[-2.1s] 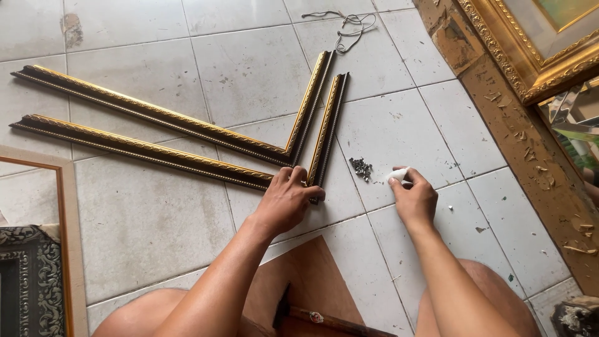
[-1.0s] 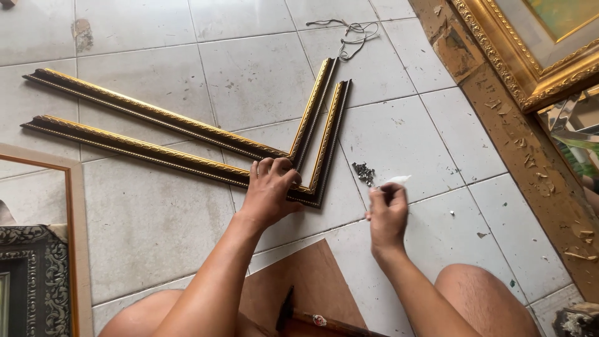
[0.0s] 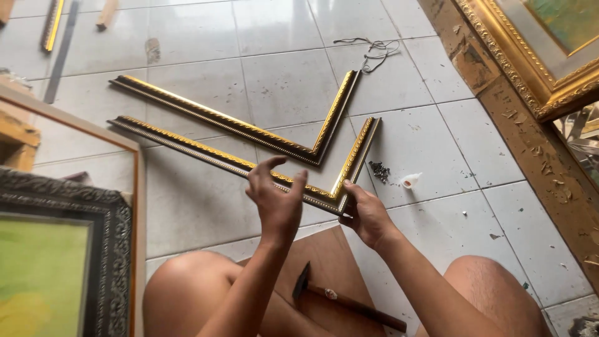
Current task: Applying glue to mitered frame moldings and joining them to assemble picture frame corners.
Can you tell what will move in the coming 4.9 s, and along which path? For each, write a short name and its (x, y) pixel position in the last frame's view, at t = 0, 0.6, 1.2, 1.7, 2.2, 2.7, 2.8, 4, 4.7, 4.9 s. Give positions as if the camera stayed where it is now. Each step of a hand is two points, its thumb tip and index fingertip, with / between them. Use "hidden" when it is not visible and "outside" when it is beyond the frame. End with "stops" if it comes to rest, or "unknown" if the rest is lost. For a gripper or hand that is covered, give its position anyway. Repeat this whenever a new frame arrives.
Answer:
L-shaped gold and black frame molding: (251, 171) (245, 183) (255, 176) (265, 140) (280, 130) (278, 133) (278, 133) (289, 132) (283, 133) (292, 133)
left hand: (307, 173)/(286, 158) (288, 194)/(263, 193) (291, 192)/(272, 182) (310, 218)/(288, 165) (323, 213)/(326, 194) (321, 212)/(322, 190) (322, 212)/(323, 190) (320, 214)/(328, 191) stops
right hand: (347, 183)/(341, 190) (322, 199)/(323, 209) (322, 202)/(326, 199) (322, 220)/(333, 216) (317, 219)/(330, 216) (316, 216)/(325, 214) (316, 218)/(325, 214) (322, 218)/(329, 196) (319, 222)/(318, 204) (318, 221)/(320, 204)

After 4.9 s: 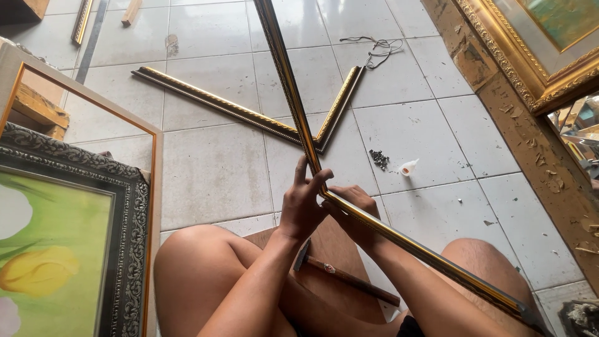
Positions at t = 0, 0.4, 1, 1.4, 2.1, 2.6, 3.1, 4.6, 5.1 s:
L-shaped gold and black frame molding: (300, 120) (278, 115) (305, 122) (310, 124) (316, 126) (316, 126) (316, 126) (311, 125) (278, 132)
small white glue bottle: (408, 168) (408, 168) (412, 164) (360, 196) (354, 198) (354, 198) (354, 198) (372, 185) (363, 200)
left hand: (323, 198)/(332, 176) (320, 197)/(321, 171) (326, 204)/(333, 179) (325, 207)/(333, 184) (324, 206)/(335, 186) (324, 207)/(335, 187) (324, 207)/(336, 186) (325, 207)/(333, 185) (341, 219)/(327, 192)
right hand: (323, 204)/(325, 187) (376, 187)/(370, 170) (392, 167)/(401, 158) (357, 206)/(353, 200) (351, 206)/(349, 202) (346, 206)/(347, 204) (346, 206)/(347, 203) (365, 193)/(365, 185) (361, 208)/(354, 205)

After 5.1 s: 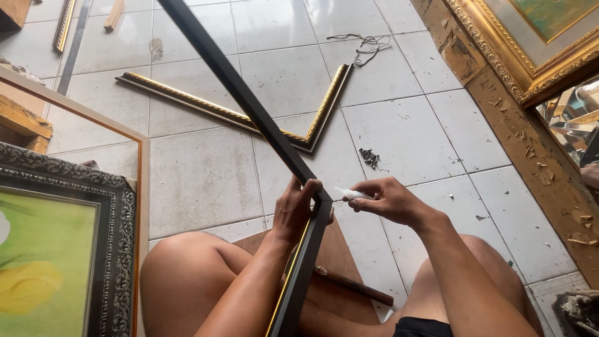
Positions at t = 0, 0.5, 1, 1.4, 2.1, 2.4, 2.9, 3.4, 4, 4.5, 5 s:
L-shaped gold and black frame molding: (268, 129) (260, 130) (260, 131) (260, 131) (258, 133) (256, 135) (250, 136) (250, 137) (254, 139) (253, 151) (260, 142)
small white glue bottle: (354, 195) (353, 199) (352, 196) (352, 196) (357, 195) (356, 195) (382, 165) (399, 168) stops
left hand: (333, 215)/(319, 188) (339, 212)/(317, 189) (340, 212)/(317, 190) (340, 211)/(316, 189) (341, 212)/(316, 189) (342, 210)/(317, 188) (336, 201)/(314, 182) (338, 200)/(313, 179) (329, 197)/(317, 181) (342, 197)/(315, 178) (337, 195)/(313, 179)
right hand: (352, 203)/(346, 200) (348, 206)/(345, 204) (348, 203)/(345, 204) (347, 202)/(344, 203) (353, 202)/(349, 202) (351, 202)/(348, 201) (376, 169)/(380, 165) (408, 177)/(423, 169) (321, 180)/(319, 168) (351, 160)/(347, 182) (357, 161)/(353, 186)

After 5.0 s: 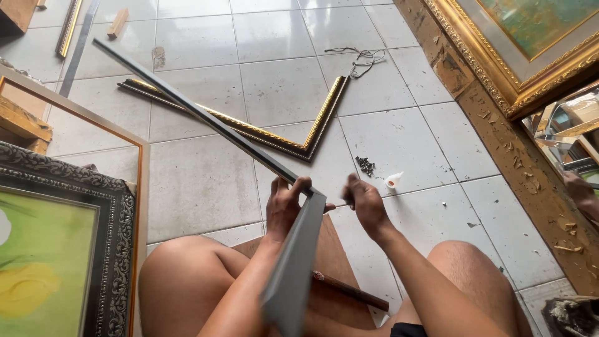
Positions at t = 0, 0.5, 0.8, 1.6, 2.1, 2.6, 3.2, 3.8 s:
L-shaped gold and black frame molding: (257, 153) (269, 143) (271, 162) (250, 163) (258, 163) (279, 142) (292, 126) (255, 132)
L-shaped gold and black frame molding: (258, 135) (258, 135) (258, 135) (258, 135) (258, 135) (258, 135) (240, 125) (236, 156)
left hand: (333, 206)/(310, 189) (321, 179)/(290, 163) (302, 176)/(293, 177) (286, 171)/(277, 175) (290, 174)/(281, 175) (312, 169)/(314, 156) (301, 170)/(286, 156) (236, 129)/(233, 121)
right hand: (352, 172)/(349, 197) (349, 161)/(339, 177) (362, 163)/(338, 175) (315, 201)/(319, 213) (316, 218)/(315, 219) (338, 170)/(319, 170) (353, 154)/(341, 153) (356, 141)/(335, 139)

